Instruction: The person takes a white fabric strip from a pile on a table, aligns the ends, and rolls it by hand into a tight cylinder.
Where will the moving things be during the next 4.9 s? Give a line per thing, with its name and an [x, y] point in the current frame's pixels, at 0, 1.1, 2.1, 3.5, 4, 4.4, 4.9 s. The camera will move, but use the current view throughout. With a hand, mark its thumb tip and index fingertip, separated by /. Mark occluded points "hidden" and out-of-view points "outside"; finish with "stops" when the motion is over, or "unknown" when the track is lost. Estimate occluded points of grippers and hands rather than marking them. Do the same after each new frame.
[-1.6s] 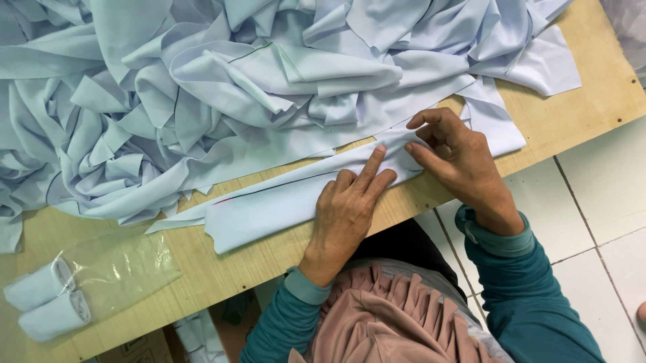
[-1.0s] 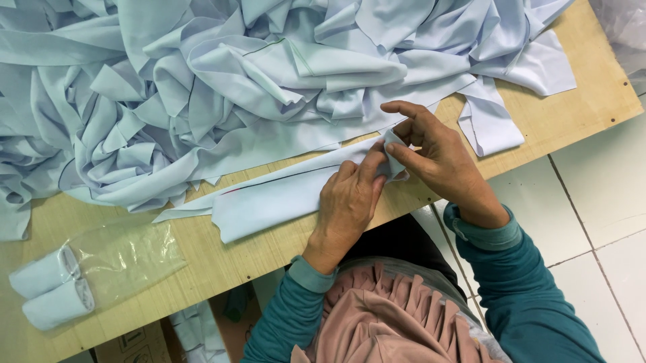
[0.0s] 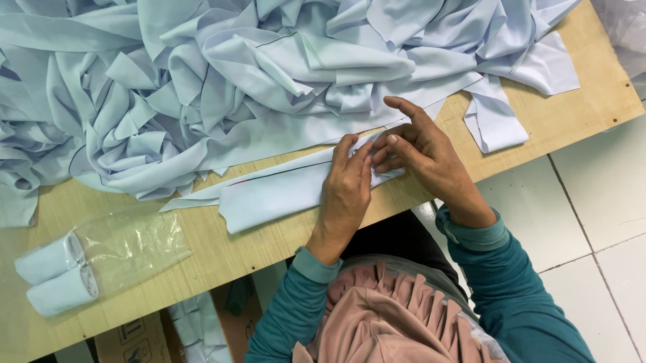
left hand: [367, 159]/[370, 143] [368, 156]/[372, 140] [350, 144]/[354, 131] [349, 138]/[352, 127] [350, 138]/[346, 138] [346, 136]/[341, 139] [349, 134]/[346, 132]
right hand: [390, 139]/[385, 99] [390, 172]/[407, 152] [380, 176]/[371, 172] [365, 176]/[360, 171] [360, 183]/[360, 178] [357, 174]/[369, 153] [354, 171]/[374, 158]

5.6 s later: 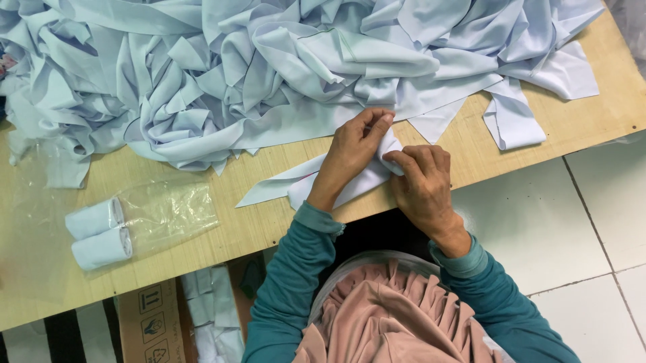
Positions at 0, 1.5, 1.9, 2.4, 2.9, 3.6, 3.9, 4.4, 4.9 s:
white folded fabric strip: [361, 175] [358, 174] [359, 174] [374, 179] [354, 171] [346, 178] [336, 166] [338, 164] [333, 162]
left hand: [388, 115]/[391, 114] [357, 165]/[348, 161] [351, 166]/[334, 150] [362, 210]/[357, 189] [359, 246]/[352, 244] [310, 142]/[317, 140] [309, 145]/[315, 139] [307, 149]/[314, 142] [306, 149]/[314, 141]
right hand: [400, 166]/[389, 155] [380, 164]/[374, 133] [380, 167]/[376, 114] [391, 139]/[366, 76] [335, 134]/[296, 109] [322, 130]/[312, 121] [353, 196]/[349, 187] [378, 205]/[380, 202] [358, 217]/[355, 213]

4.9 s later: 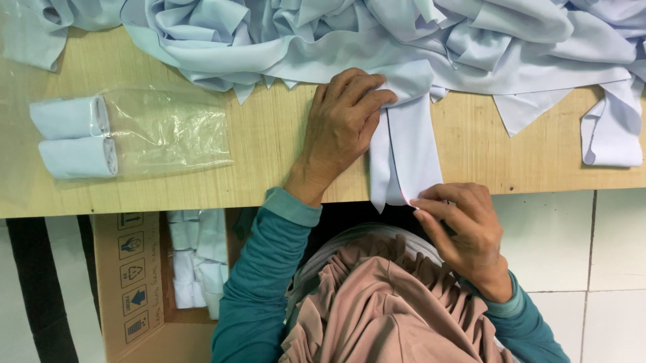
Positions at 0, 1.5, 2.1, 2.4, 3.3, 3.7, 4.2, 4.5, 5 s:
white folded fabric strip: [406, 133] [415, 122] [414, 126] [412, 126] [415, 131] stops
left hand: [372, 106]/[388, 98] [387, 111]/[396, 90] [403, 149]/[401, 88] [400, 154]/[397, 91] [401, 154]/[385, 127] [401, 153]/[377, 136] [399, 155]/[381, 137] [399, 156]/[386, 137] [399, 154]/[385, 132]
right hand: [419, 208]/[416, 202] [397, 171]/[409, 177] [412, 166]/[421, 173] [409, 180]/[418, 182] [422, 215]/[397, 222] [430, 222]/[415, 225] [426, 199]/[427, 195] [487, 188]/[472, 185] [407, 214]/[406, 206]

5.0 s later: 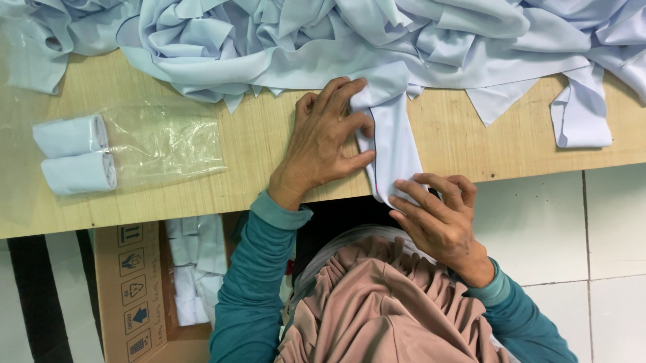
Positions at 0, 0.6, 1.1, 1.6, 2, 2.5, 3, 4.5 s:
white folded fabric strip: [392, 133] [393, 135] [391, 136] [389, 138] [383, 132] [380, 132] [379, 142] [380, 148]
left hand: [380, 154]/[366, 135] [377, 153]/[371, 136] [382, 150]/[370, 136] [377, 151]/[366, 135] [372, 147]/[362, 131] [368, 139]/[366, 128] [356, 136]/[363, 130] [357, 133]/[368, 113]
right hand: [390, 209]/[389, 201] [390, 217]/[388, 200] [414, 202]/[407, 193] [398, 93]/[394, 67] [379, 90]/[378, 62] [374, 90]/[368, 61] [384, 107]/[373, 105] [408, 130]/[373, 126]

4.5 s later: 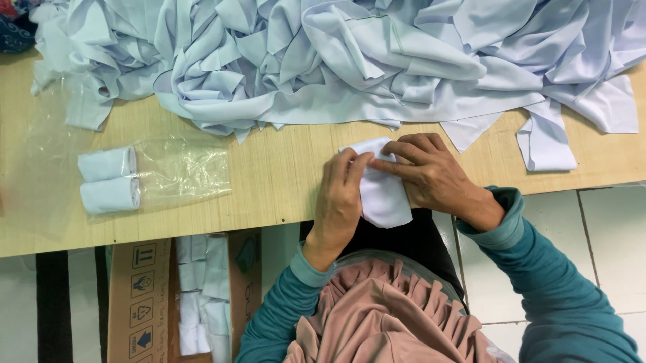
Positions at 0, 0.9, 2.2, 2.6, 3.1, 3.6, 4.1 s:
white folded fabric strip: [380, 182] [385, 181] [390, 179] [389, 178] [387, 177] [379, 169] [373, 159]
left hand: [358, 168]/[368, 151] [358, 177]/[388, 153] [361, 177]/[392, 148] [362, 175]/[391, 148] [362, 172]/[388, 146] [365, 160]/[360, 129] [361, 148]/[353, 127]
right hand: [405, 165]/[373, 162] [404, 154]/[403, 141] [406, 156]/[407, 125] [399, 156]/[396, 109] [398, 153]/[385, 114] [393, 147]/[376, 120] [384, 136]/[371, 118]

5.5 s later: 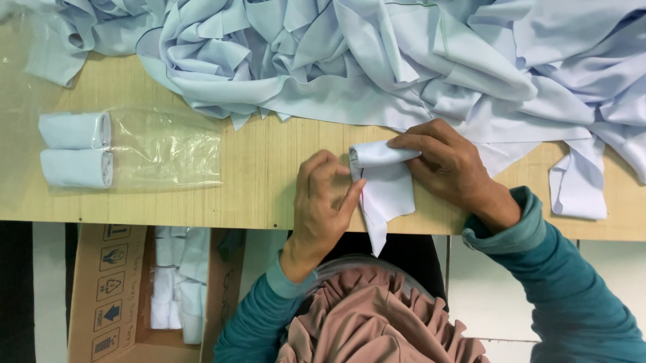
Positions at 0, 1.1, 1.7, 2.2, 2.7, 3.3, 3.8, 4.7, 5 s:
white folded fabric strip: [384, 179] [373, 168] [371, 175] [371, 180] [376, 176] [397, 184] [395, 178] [408, 166] [406, 163]
left hand: [362, 182]/[348, 166] [351, 183]/[345, 185] [350, 187]/[345, 177] [351, 193]/[342, 171] [369, 177]/[360, 173] [360, 178]/[408, 154] [381, 177]/[406, 133] [389, 167]/[388, 140] [392, 201]/[387, 190]
right hand: [407, 154]/[392, 142] [410, 147]/[385, 138] [407, 151]/[381, 157] [401, 165]/[374, 165] [408, 176]/[380, 169] [409, 180]/[423, 157] [411, 174]/[421, 136] [418, 163]/[426, 142] [420, 162]/[430, 143]

